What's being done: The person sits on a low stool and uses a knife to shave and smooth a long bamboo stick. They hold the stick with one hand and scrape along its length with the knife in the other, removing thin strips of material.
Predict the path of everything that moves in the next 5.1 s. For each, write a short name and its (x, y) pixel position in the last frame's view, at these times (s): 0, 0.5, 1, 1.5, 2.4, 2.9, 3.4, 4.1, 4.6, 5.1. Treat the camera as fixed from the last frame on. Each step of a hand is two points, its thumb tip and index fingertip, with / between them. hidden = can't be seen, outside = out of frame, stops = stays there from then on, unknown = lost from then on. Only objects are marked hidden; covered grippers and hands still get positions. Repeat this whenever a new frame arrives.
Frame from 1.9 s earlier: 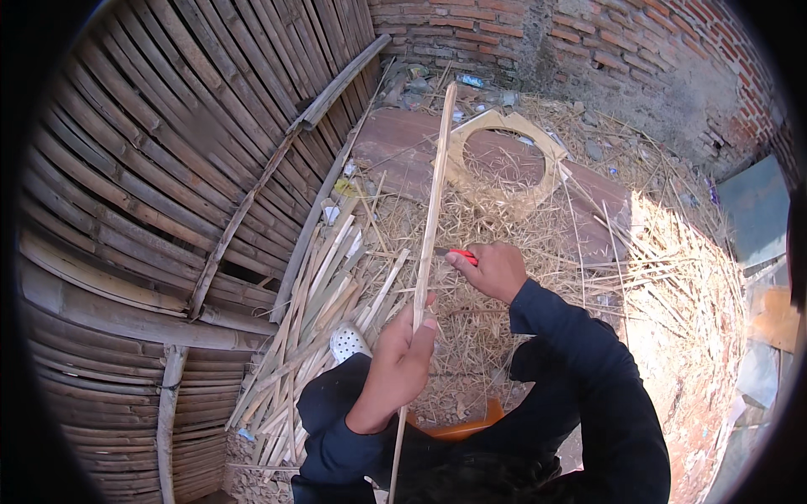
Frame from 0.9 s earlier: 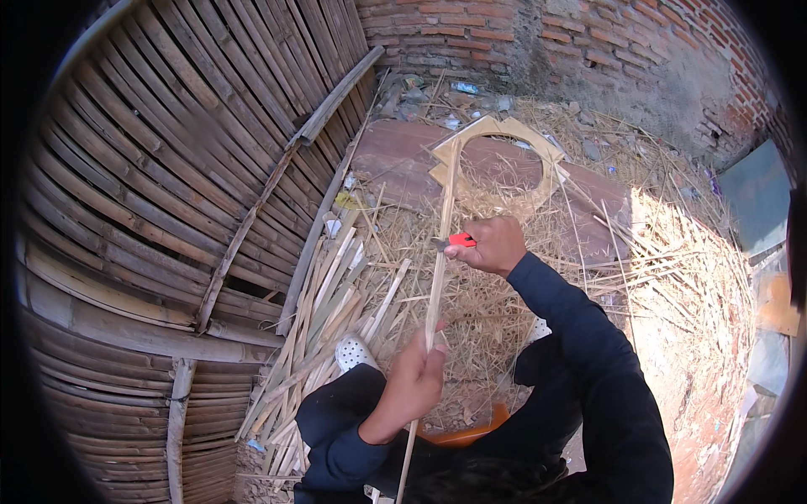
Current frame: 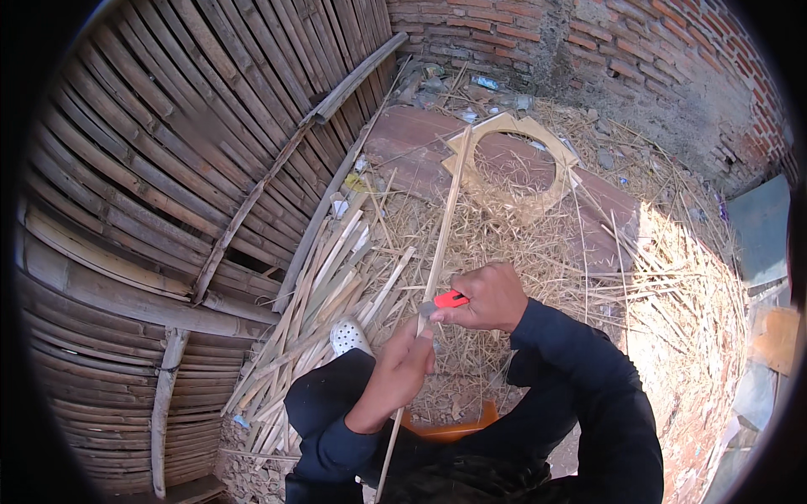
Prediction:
long bamboo stick: (430, 290) (428, 303) (422, 309) (443, 317) (427, 298) (430, 311) (441, 314) (563, 366) (398, 310) (447, 279)
red utility knife: (450, 300) (464, 254) (448, 292) (482, 222) (454, 301) (456, 286) (480, 247) (522, 230) (545, 221) (471, 284)
left hand: (430, 332)/(440, 317) (433, 339)/(439, 320) (425, 341)/(427, 320) (443, 361)/(441, 348) (421, 339)/(442, 326) (430, 335)/(453, 328) (449, 351)/(465, 337) (483, 444)/(501, 433) (407, 334)/(429, 318) (455, 312)/(465, 303)
right hand: (434, 317)/(463, 295) (446, 266)/(478, 263) (431, 317)/(461, 291) (463, 232)/(493, 231) (438, 317)/(471, 303) (441, 302)/(474, 284) (462, 257)/(497, 242) (574, 163)/(579, 189) (540, 247)/(555, 234) (455, 304)/(482, 287)

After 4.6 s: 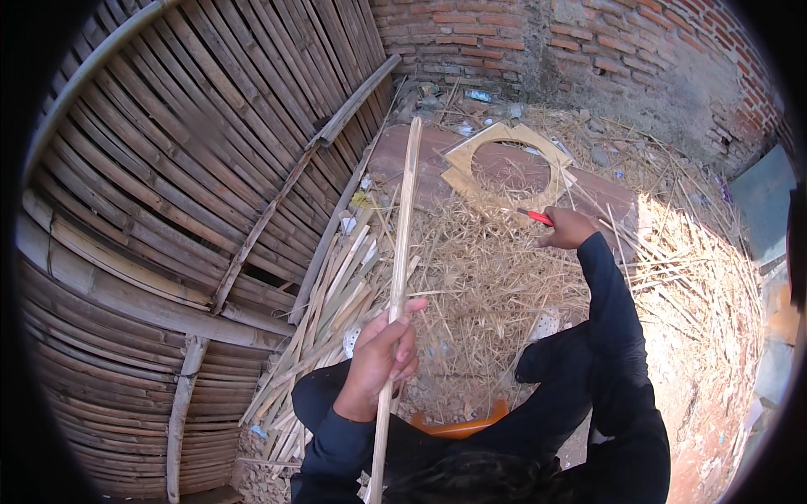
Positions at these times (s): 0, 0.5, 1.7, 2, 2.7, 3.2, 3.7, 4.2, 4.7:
long bamboo stick: (397, 296) (439, 267) (431, 289) (445, 295) (432, 292) (438, 292) (443, 300) (433, 309) (444, 314)
red utility knife: (540, 218) (464, 273) (463, 255) (481, 220) (472, 265) (467, 256) (478, 222) (479, 233) (481, 245)
left hand: (406, 317)/(426, 305) (447, 295)/(457, 288) (438, 315)/(452, 299) (449, 330)/(464, 313) (429, 328)/(443, 309) (437, 334)/(449, 314) (445, 346)/(456, 324) (435, 368)/(450, 347) (439, 373)/(447, 344)
right hand: (536, 242)/(551, 230) (449, 290)/(475, 276) (446, 272)/(475, 258) (463, 231)/(492, 224) (461, 268)/(488, 262) (449, 270)/(475, 260) (463, 236)/(490, 227) (544, 171)/(554, 200) (462, 260)/(491, 255)

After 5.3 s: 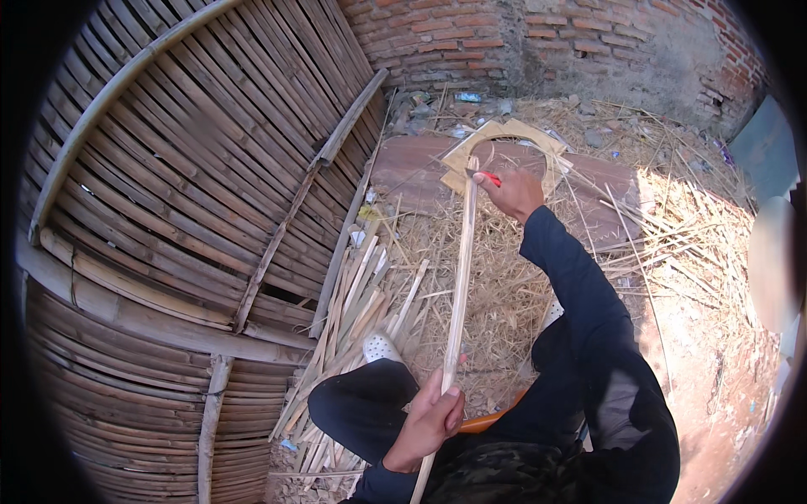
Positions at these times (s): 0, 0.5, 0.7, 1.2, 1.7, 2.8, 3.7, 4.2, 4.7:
long bamboo stick: (456, 328) (439, 325) (443, 322) (438, 322) (441, 320) (447, 294) (426, 294) (410, 304) (419, 304)
red utility knife: (489, 179) (494, 218) (472, 250) (463, 220) (510, 179) (494, 178) (453, 234) (449, 240) (446, 247)
left hand: (462, 393)/(467, 365) (441, 398)/(446, 367) (445, 395)/(448, 364) (446, 395)/(447, 367) (439, 397)/(449, 371) (455, 288)/(468, 297) (436, 296)/(443, 295) (421, 307)/(434, 307) (428, 307)/(436, 295)
right hand: (475, 187)/(502, 195) (481, 221)/(505, 228) (456, 267)/(483, 257) (448, 232)/(475, 221) (507, 151)/(506, 184) (472, 187)/(479, 200) (437, 251)/(466, 238) (511, 168)/(527, 194) (429, 266)/(461, 251)

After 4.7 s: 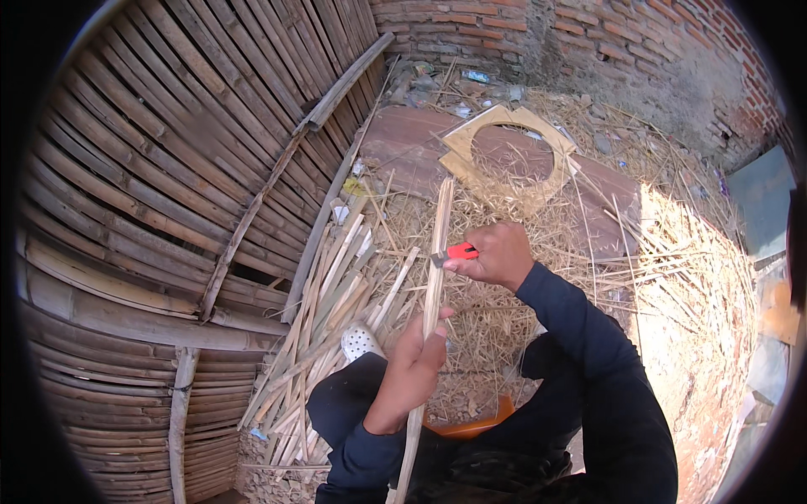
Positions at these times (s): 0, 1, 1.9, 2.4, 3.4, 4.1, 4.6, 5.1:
long bamboo stick: (430, 323) (424, 331) (417, 336) (456, 347) (432, 337) (417, 338) (415, 333) (426, 337)
red utility knife: (462, 252) (455, 260) (449, 283) (492, 185) (466, 223) (445, 283) (479, 231) (455, 243)
left hand: (443, 329)/(449, 312) (435, 343)/(438, 321) (425, 342)/(440, 327) (457, 361)/(470, 349) (451, 357)/(468, 348) (429, 345)/(442, 332) (423, 348)/(435, 331) (432, 345)/(441, 326)
right hand: (442, 275)/(477, 257) (438, 278)/(472, 260) (432, 304)/(467, 284) (475, 188)/(499, 207) (464, 218)/(492, 224) (432, 290)/(465, 275) (462, 236)/(488, 248) (433, 265)/(465, 257)

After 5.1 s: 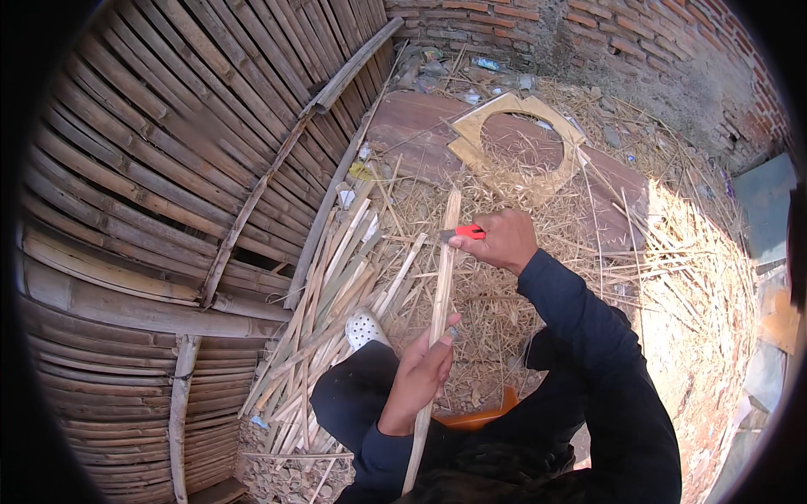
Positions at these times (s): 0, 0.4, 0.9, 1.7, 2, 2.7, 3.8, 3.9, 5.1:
long bamboo stick: (438, 328) (428, 330) (435, 331) (470, 293) (507, 267) (477, 234) (462, 270) (468, 269) (461, 305)
red utility knife: (469, 232) (451, 279) (475, 224) (513, 180) (551, 161) (499, 219) hidden hidden (567, 188)
left hand: (444, 336)/(453, 317) (443, 342)/(446, 321) (443, 340)/(457, 322) (477, 342)/(484, 322) (488, 378)/(496, 352) (470, 305)/(472, 283) (450, 350)/(460, 336) (443, 368)/(455, 354) (450, 413)/(454, 391)
right hand: (447, 253)/(478, 246) (439, 281)/(475, 268) (461, 218)/(473, 244) (491, 170)/(502, 191) (533, 142)/(535, 163) (481, 235)/(506, 231) (561, 167)/(566, 187) (586, 164)/(585, 190) (557, 182)/(563, 206)

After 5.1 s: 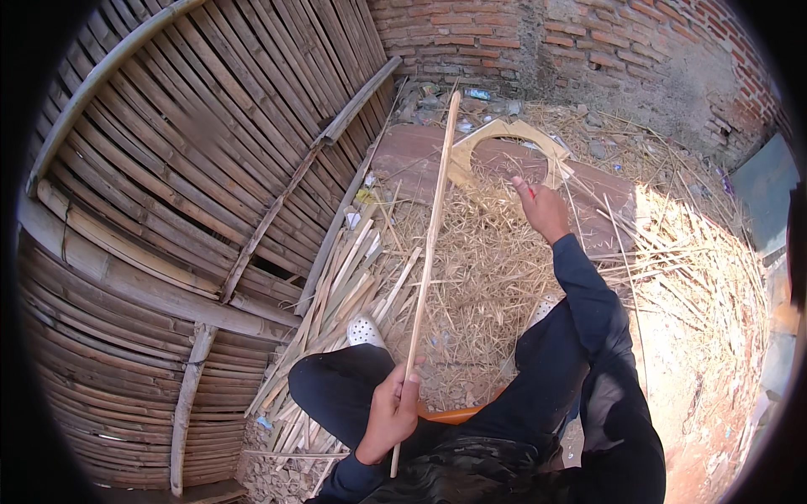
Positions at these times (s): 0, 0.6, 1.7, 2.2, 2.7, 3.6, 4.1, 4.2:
long bamboo stick: (425, 280) (434, 289) (438, 287) (415, 317) (419, 271) (403, 289) stops
red utility knife: (528, 188) (458, 248) (466, 214) (454, 242) (440, 271) (423, 318) (426, 294) (425, 287)
left hand: (417, 375)/(423, 359) (424, 390)/(428, 373) (421, 402)/(425, 384) (407, 427)/(414, 415) (411, 398)/(419, 383) (406, 369)/(423, 359) stops
right hand: (515, 182)/(530, 206) (445, 263)/(478, 244) (454, 224)/(483, 212) (539, 144)/(543, 173) (426, 293)/(450, 270) (412, 337)/(433, 314) (413, 313)/(443, 288) (413, 309)/(444, 283)

